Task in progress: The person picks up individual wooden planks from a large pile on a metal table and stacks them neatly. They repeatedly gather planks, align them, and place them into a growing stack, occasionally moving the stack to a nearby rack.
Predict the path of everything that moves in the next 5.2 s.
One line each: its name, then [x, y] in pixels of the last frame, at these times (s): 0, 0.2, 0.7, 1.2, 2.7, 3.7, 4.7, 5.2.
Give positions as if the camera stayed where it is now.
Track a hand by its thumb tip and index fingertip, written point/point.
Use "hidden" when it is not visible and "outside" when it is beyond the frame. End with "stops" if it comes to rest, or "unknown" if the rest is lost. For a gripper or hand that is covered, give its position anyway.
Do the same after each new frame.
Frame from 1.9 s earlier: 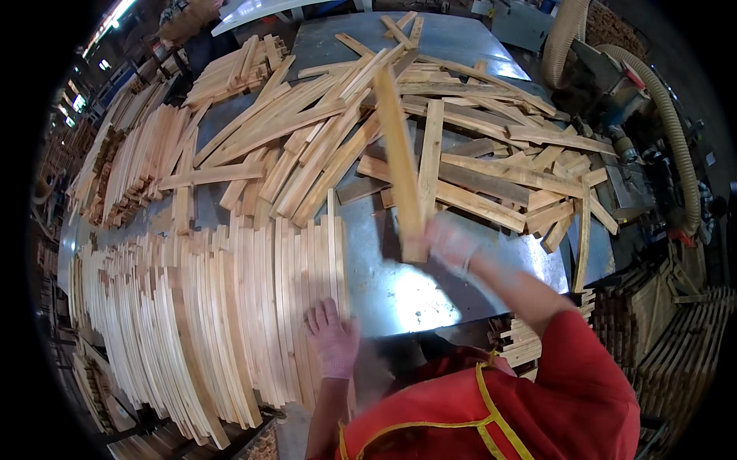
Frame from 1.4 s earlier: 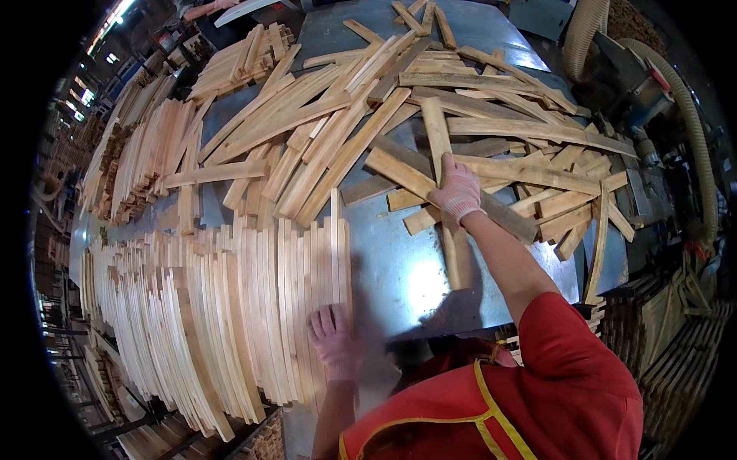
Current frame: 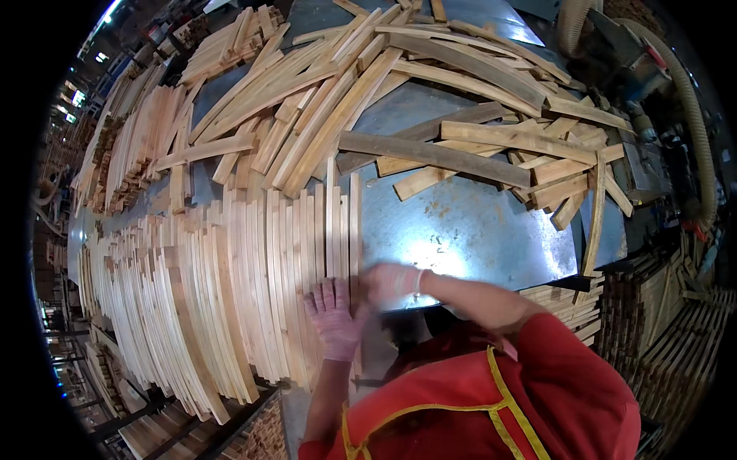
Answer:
gray-brown wooden plank: [435, 155] [434, 155] [361, 267] [353, 274] hidden hidden hidden hidden
narrow tan wooden plank: [597, 213] [597, 213] [597, 213] [589, 207] [365, 280] hidden hidden hidden
wide tan wooden plank: [518, 138] [518, 138] [518, 138] [518, 138] [516, 157] [382, 260] hidden hidden
light wooden plank: hidden hidden hidden hidden hidden [443, 216] [381, 280] [381, 280]
gray-faced wooden plank: hidden hidden hidden hidden hidden hidden [477, 167] [445, 179]
left hand: [363, 306]/[341, 279] [363, 305]/[345, 280] [361, 308]/[344, 281] [350, 315]/[340, 283] [340, 334]/[312, 311] [388, 312]/[362, 285] [324, 343]/[301, 314] [274, 338]/[251, 325]
right hand: [371, 284]/[370, 272] [426, 173]/[427, 150] [367, 297]/[367, 277] [583, 238]/[598, 236] [506, 215]/[524, 195] [447, 289]/[459, 252] [398, 345]/[395, 313] [439, 248]/[439, 245]

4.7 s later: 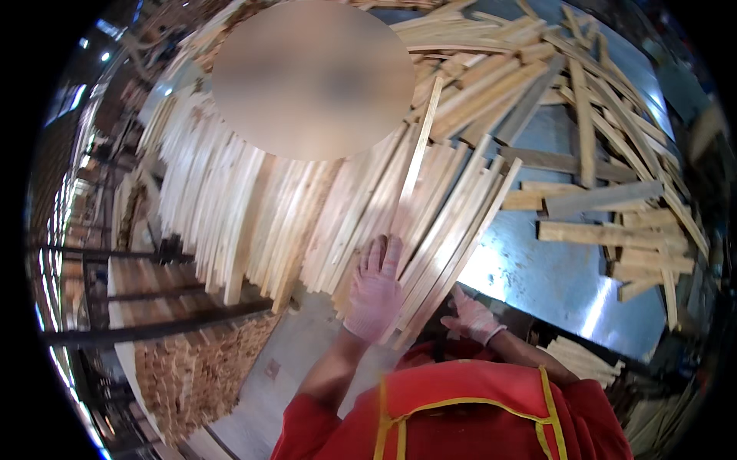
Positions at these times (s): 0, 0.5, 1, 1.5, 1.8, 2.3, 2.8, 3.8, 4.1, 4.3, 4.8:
gray-faced wooden plank: [603, 199] [570, 197] [563, 193] [539, 206] hidden hidden hidden hidden hidden hidden hidden
golden wooden plank: [579, 191] [579, 191] [579, 191] [579, 191] [579, 196] [665, 168] [511, 273] [496, 239] hidden hidden hidden
knotty tan wooden plank: [605, 236] [605, 236] [605, 236] [605, 236] [605, 236] [605, 236] [605, 236] [513, 234] [498, 239] [498, 239] hidden
long tan wooden plank: hidden hidden hidden hidden hidden hidden [600, 164] [600, 164] [600, 164] [600, 164] [568, 228]
left hand: [394, 280]/[392, 240] [340, 252]/[324, 229] [354, 263]/[342, 237] [451, 294]/[450, 259] [467, 286]/[462, 255] [470, 274]/[470, 247] [433, 304]/[423, 274] [478, 306]/[472, 269] [480, 294]/[470, 258] [472, 261]/[453, 237] [373, 237]/[361, 218]
right hand: [447, 319]/[458, 291] [525, 255]/[526, 253] [546, 271]/[543, 266] [511, 255]/[533, 230] [563, 217]/[560, 192] [650, 169]/[655, 156] [502, 259]/[511, 249] [517, 222]/[523, 228] [515, 154]/[522, 147] [535, 146]/[540, 135] [555, 281]/[565, 265]

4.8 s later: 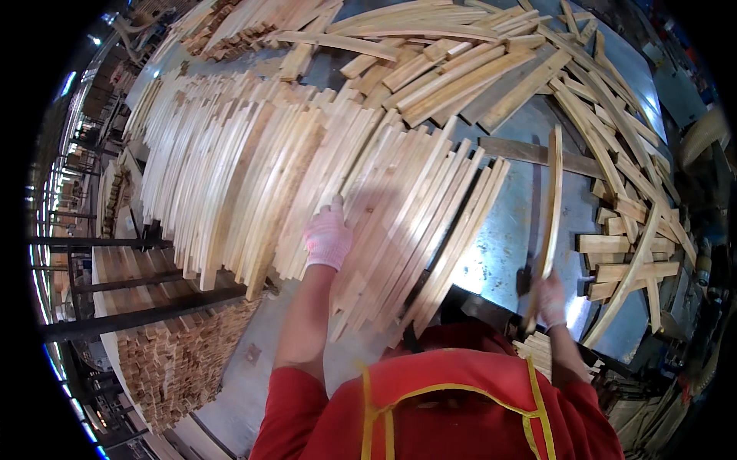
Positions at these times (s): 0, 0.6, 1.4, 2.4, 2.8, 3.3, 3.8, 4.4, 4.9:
bundle of pale wooden planks: [432, 236] [432, 236] [432, 236] [478, 239] [469, 239] [569, 139] [447, 226] stops
long tan wooden plank: [550, 224] [465, 244] hidden hidden hidden hidden hidden hidden hidden
dark weathered wooden plank: [541, 156] [541, 156] [585, 87] [569, 136] [569, 136] hidden hidden hidden hidden
left hand: [348, 221]/[337, 201] [286, 226]/[271, 201] [444, 291]/[451, 263] [413, 330]/[409, 311] [459, 240]/[424, 219] [527, 171]/[478, 99] [410, 246]/[411, 212] [375, 235]/[375, 208] [315, 307]/[335, 304]
right hand: [534, 277]/[545, 261] [457, 272]/[473, 244] [592, 123]/[599, 115] [504, 237]/[520, 225] [495, 234]/[511, 225] [598, 186]/[612, 156] [515, 234]/[500, 220] [488, 247]/[498, 224] [430, 240]/[432, 201]

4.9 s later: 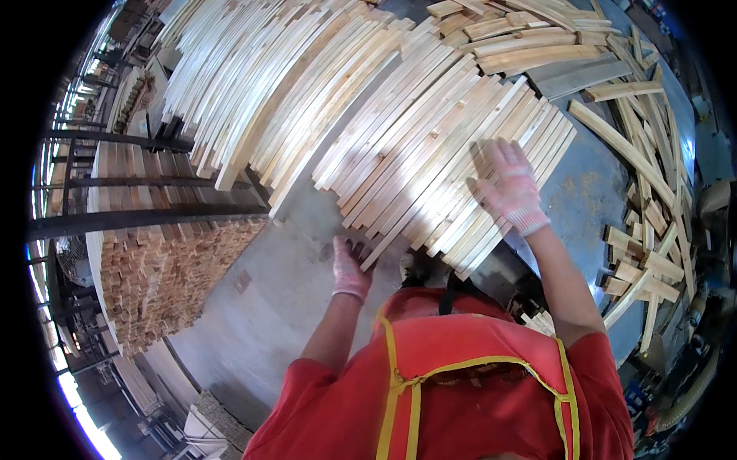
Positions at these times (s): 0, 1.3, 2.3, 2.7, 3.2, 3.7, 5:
bundle of pale wooden planks: [489, 178] [460, 221] [153, 356] [126, 381] [109, 359] [119, 318] hidden
left hand: [336, 233]/[356, 235] [404, 280]/[391, 236] [218, 411]/[192, 405] [168, 415]/[161, 414] [124, 385]/[120, 381] [111, 329]/[115, 327] [182, 332]/[188, 320]
right hand: [482, 184]/[493, 146] [488, 278]/[488, 259] [201, 347]/[196, 322] [146, 366]/[144, 354] [110, 349]/[112, 339] [116, 344]/[109, 332] [209, 357]/[220, 341]

